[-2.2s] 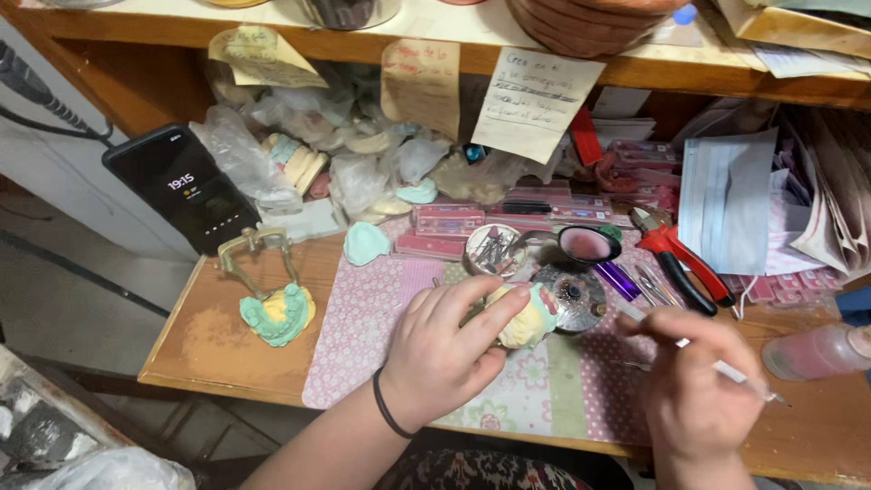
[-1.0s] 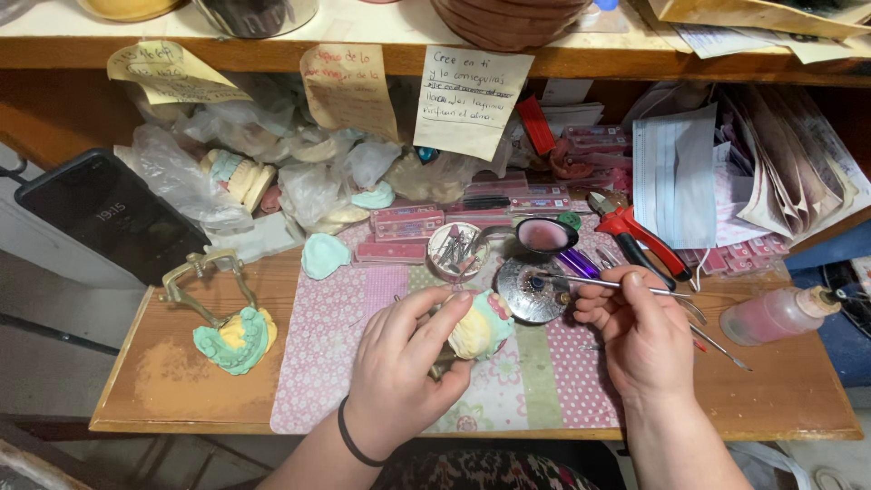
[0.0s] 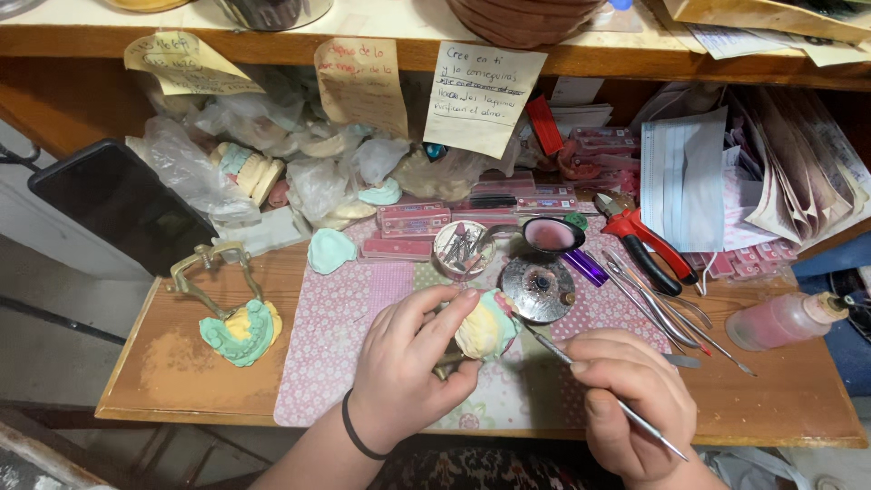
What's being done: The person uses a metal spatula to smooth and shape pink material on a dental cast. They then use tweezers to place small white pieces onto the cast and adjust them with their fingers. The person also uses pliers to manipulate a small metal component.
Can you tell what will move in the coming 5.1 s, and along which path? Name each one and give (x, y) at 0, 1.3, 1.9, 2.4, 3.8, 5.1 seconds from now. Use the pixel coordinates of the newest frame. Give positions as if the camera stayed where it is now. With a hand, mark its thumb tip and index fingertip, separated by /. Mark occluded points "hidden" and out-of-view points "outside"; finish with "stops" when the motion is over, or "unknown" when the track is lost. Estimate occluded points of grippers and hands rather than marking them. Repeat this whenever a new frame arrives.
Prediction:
metal wax spatula: (603, 389) (626, 297) (616, 361) (619, 353) (634, 262) (618, 366)
right hand: (598, 396)/(581, 373) (645, 289)/(618, 289) (619, 366)/(600, 350) (622, 355)/(601, 345) (644, 249)/(624, 251) (621, 372)/(611, 348)

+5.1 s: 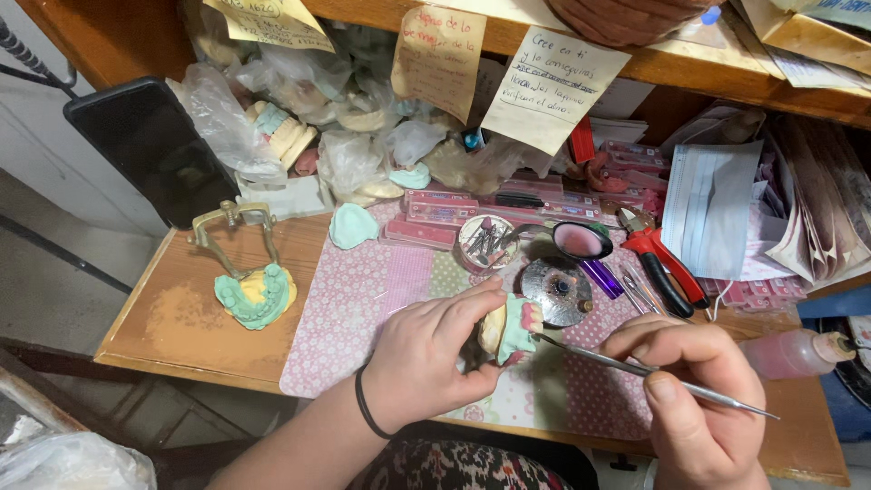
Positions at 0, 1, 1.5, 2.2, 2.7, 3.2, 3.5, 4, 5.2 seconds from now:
metal wax spatula: (653, 376) (707, 304) (690, 299) (648, 312) (669, 291) (662, 297) (645, 304) (637, 349) (657, 280)
denture cast with pink wax on brass articulator: (508, 329) (510, 326) (498, 312) (490, 309) (497, 310) (497, 320) (509, 324) (511, 328) (498, 322)
left hand: (483, 359)/(499, 296) (483, 351)/(501, 297) (490, 350)/(486, 283) (494, 354)/(480, 270) (493, 347)/(495, 282) (500, 365)/(496, 285) (502, 364)/(505, 288) (502, 367)/(511, 295) (505, 369)/(490, 289)
right hand: (658, 382)/(646, 357) (719, 289)/(682, 284) (705, 296)/(684, 286) (674, 304)/(643, 303) (681, 280)/(656, 275) (688, 290)/(658, 289) (667, 295)/(642, 295) (659, 348)/(630, 342) (677, 265)/(647, 267)

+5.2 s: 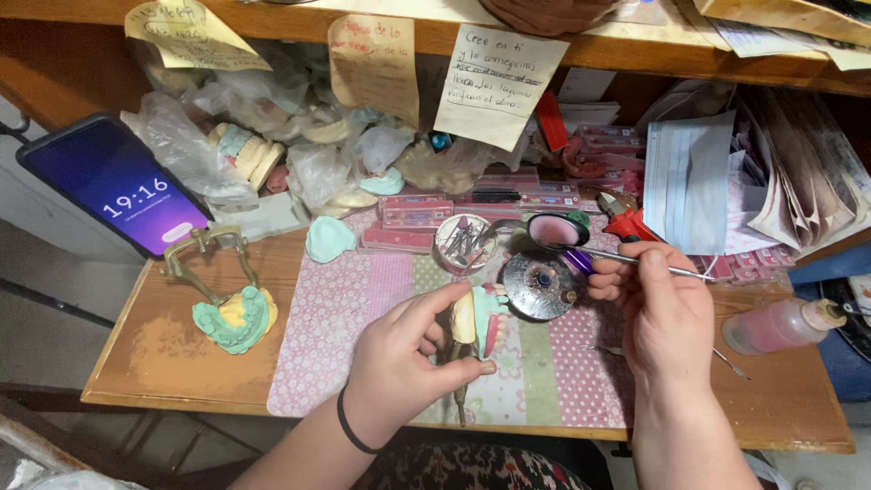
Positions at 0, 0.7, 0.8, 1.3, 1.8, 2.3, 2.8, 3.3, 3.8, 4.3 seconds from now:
metal wax spatula: (634, 263) (598, 341) (591, 352) (544, 393) (641, 266) (641, 268) (620, 309) (564, 376) (549, 377) (549, 364)
denture cast with pink wax on brass articulator: (476, 321) (471, 315) (470, 316) (468, 311) (462, 309) (488, 302) (482, 306) (483, 309) (481, 302) (480, 302)
left hand: (487, 368)/(466, 289) (488, 356)/(458, 290) (487, 356)/(459, 290) (481, 354)/(456, 287) (489, 354)/(447, 281) (503, 347)/(462, 278) (508, 353)/(452, 288) (505, 347)/(453, 284) (496, 342)/(448, 279) (495, 338)/(449, 279)
right hand: (652, 246)/(624, 251) (603, 341)/(576, 332) (589, 352)/(566, 342) (530, 407)/(523, 380) (656, 259)/(632, 255) (665, 261)/(635, 258) (647, 307)/(617, 303) (560, 391)/(548, 364) (539, 392)/(531, 361) (540, 382)/(530, 351)

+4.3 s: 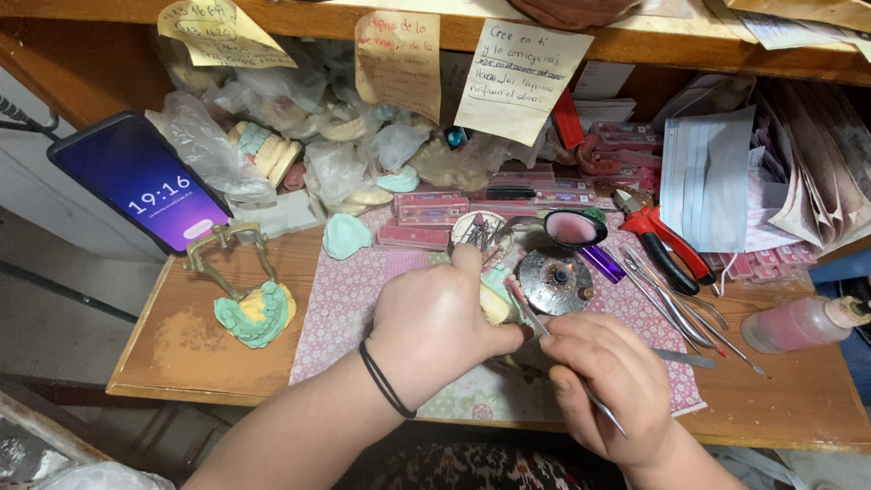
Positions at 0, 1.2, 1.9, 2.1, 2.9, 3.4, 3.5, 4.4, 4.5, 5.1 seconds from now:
metal wax spatula: (569, 359) (638, 291) (656, 266) (657, 268) (630, 307) (634, 304) (633, 304) (659, 260) (645, 277) (632, 301)
left hand: (512, 335)/(466, 276) (520, 334)/(463, 283) (502, 328)/(487, 254) (497, 334)/(501, 246) (481, 339)/(528, 266) (479, 341)/(529, 267) (479, 342)/(528, 267) (493, 334)/(512, 259) (492, 333)/(513, 259) (496, 337)/(518, 267)
right hand: (561, 377)/(550, 347) (661, 280)/(630, 282) (664, 255)/(642, 253) (683, 259)/(650, 258) (640, 295)/(610, 303) (643, 289)/(617, 299) (641, 293)/(615, 300) (681, 245)/(647, 251) (670, 260)/(639, 266) (643, 288)/(618, 294)

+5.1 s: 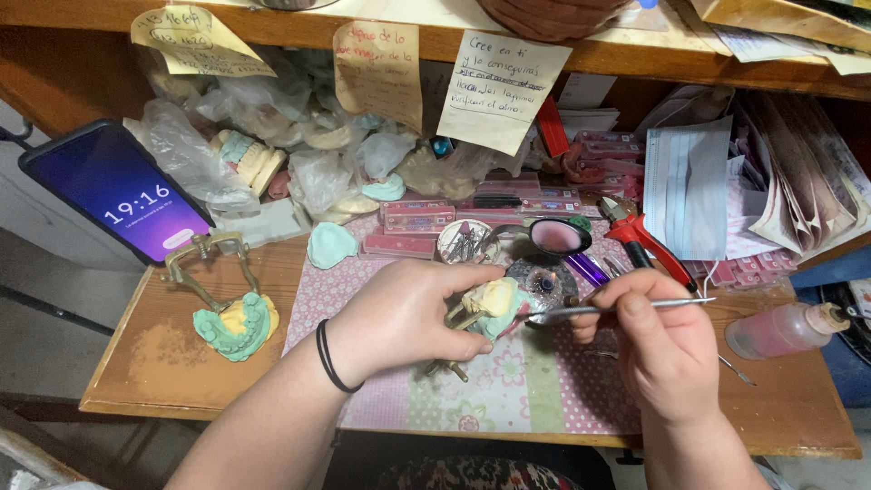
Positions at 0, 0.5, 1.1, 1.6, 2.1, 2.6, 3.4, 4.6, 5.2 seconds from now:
metal wax spatula: (616, 309) (635, 259) (621, 284) (608, 309) (606, 311) (613, 320) (646, 269) (612, 327) (590, 352)
left hand: (482, 347)/(504, 275) (485, 351)/(494, 271) (487, 353)/(497, 272) (481, 353)/(499, 289) (484, 350)/(502, 289) (485, 352)/(503, 287) (489, 340)/(497, 263) (480, 323)/(498, 272) (479, 324)/(492, 275)
right hand: (627, 296)/(603, 302) (659, 254)/(634, 251) (649, 280)/(623, 277) (624, 292)/(599, 304) (616, 297)/(594, 305) (627, 310)/(601, 314) (664, 265)/(638, 257) (611, 321)/(586, 316) (583, 353)/(563, 339)

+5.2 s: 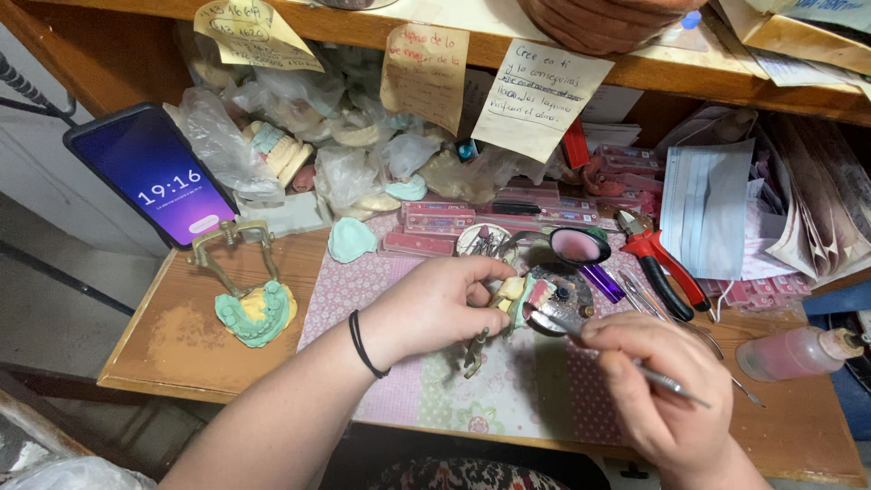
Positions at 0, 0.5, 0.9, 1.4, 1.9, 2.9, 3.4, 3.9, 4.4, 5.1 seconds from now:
metal wax spatula: (619, 358) (654, 280) (663, 296) (606, 366) (598, 395) (638, 317) (639, 318) (639, 319) (673, 345) (607, 367)
left hand: (504, 324)/(517, 278) (496, 334)/(514, 287) (501, 334)/(509, 297) (498, 333)/(506, 293) (498, 326)/(505, 283) (507, 317)/(520, 298) (511, 316)/(524, 302) stops
right hand: (613, 358)/(591, 343) (669, 272)/(643, 268) (673, 293)/(646, 287) (604, 367)/(583, 351) (591, 404)/(576, 375) (649, 307)/(628, 308) (653, 311)/(632, 309) (653, 310)/(631, 309) (675, 331)/(653, 329) (611, 381)/(587, 360)

